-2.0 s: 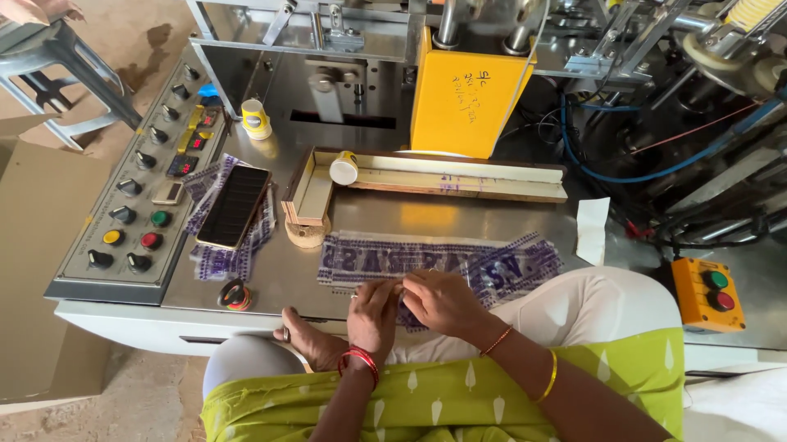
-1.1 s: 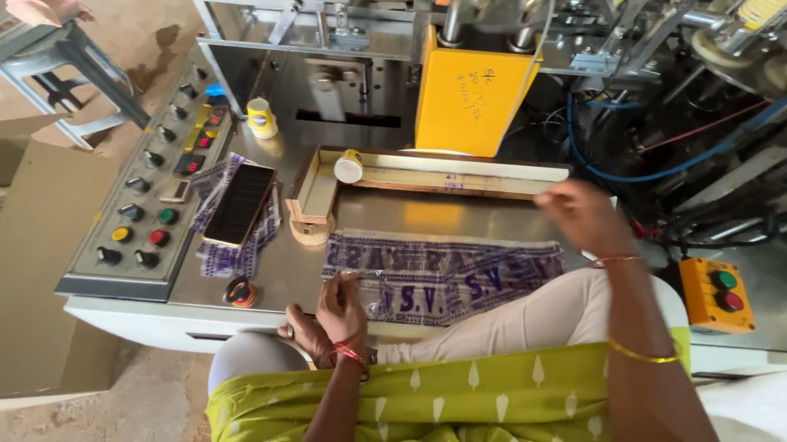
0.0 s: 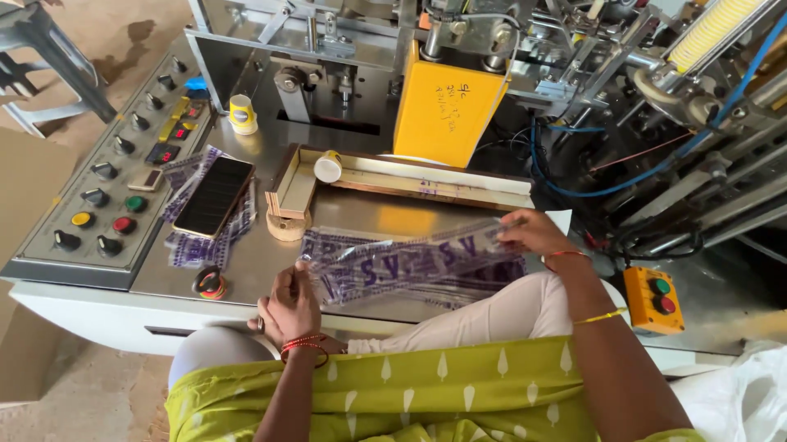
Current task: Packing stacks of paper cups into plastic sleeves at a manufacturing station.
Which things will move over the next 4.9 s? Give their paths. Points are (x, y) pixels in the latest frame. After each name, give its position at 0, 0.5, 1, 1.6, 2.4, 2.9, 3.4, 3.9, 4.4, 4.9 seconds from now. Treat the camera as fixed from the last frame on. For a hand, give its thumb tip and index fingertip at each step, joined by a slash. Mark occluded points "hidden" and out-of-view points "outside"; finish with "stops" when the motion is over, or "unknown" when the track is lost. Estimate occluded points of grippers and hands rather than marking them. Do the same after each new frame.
left hand: (302, 269)/(304, 276) (298, 269)/(305, 268) (295, 271)/(301, 271) (292, 270)/(302, 271) (295, 277)/(305, 276) (291, 276)/(297, 273) (296, 286)/(303, 280) (297, 272)/(302, 276) stops
right hand: (502, 237)/(501, 226) (516, 225)/(508, 221) (514, 227)/(509, 226) stops

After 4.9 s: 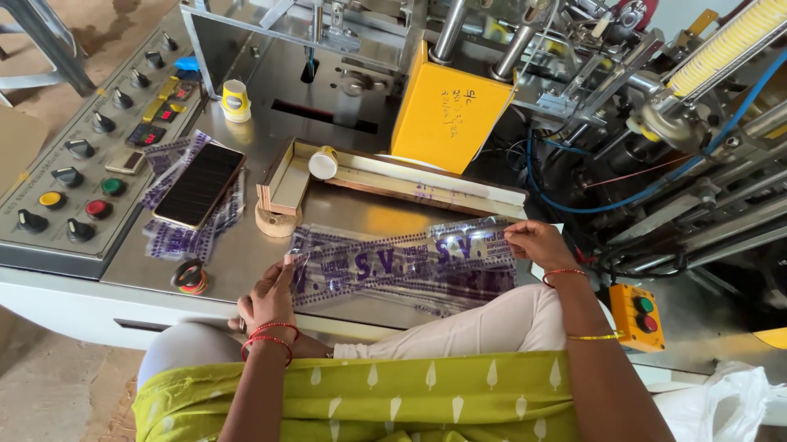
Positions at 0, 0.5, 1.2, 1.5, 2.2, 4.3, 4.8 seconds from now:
stack of yellow paper cups: (722, 52) (722, 52) (722, 52) (722, 52) (722, 52) outside outside
right hand: (509, 234)/(505, 233) (509, 234)/(505, 233) (507, 235)/(504, 233) (507, 236)/(504, 236) (497, 235)/(493, 235) (649, 42)/(737, 35) outside

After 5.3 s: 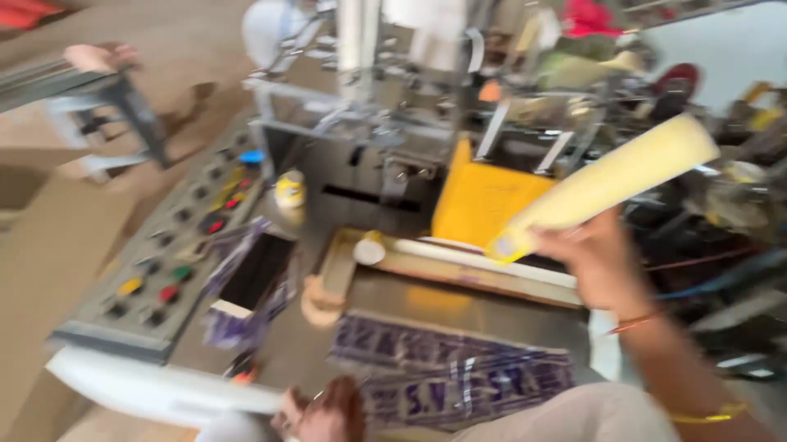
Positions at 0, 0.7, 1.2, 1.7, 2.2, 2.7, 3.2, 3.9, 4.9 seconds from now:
clear plastic sleeve with purple print: (457, 388) (439, 401) (451, 398) (457, 392) (449, 404) (459, 400) stops
stack of yellow paper cups: (605, 184) (407, 255) (409, 260) (396, 260) stops
single yellow paper cup: (371, 249) (342, 246) stops
left hand: (359, 418)/(357, 410) (346, 398)/(344, 400) (347, 396)/(347, 392) (350, 392)/(348, 389) (350, 395)/(347, 388) (360, 388)/(356, 383) stops
right hand: (537, 234)/(555, 195) (408, 246)/(417, 249) (473, 274)/(487, 269) (489, 266)/(489, 253) (534, 300)/(531, 293) (520, 304)/(518, 297) (544, 338)/(540, 333) (535, 351)/(529, 345) (540, 334)/(533, 326)

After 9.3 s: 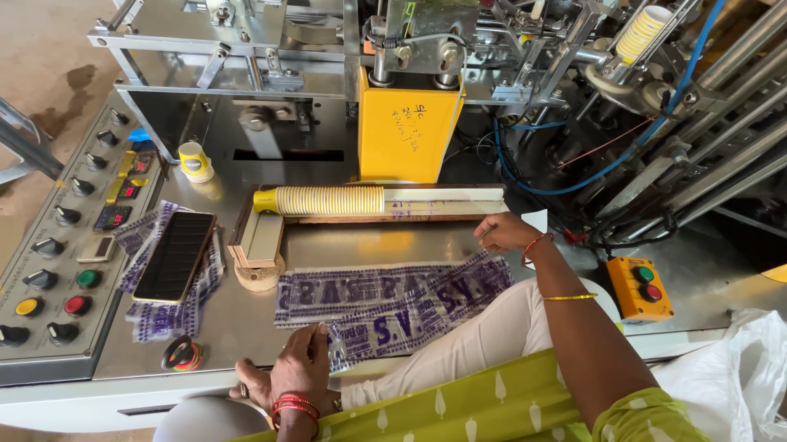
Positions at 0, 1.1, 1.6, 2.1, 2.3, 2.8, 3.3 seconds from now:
right hand: (482, 242)/(478, 237) (486, 242)/(481, 237) (486, 242)/(480, 237) (484, 253)/(481, 244) (482, 251)/(477, 243) (481, 250)/(477, 240) (478, 258)/(483, 251)

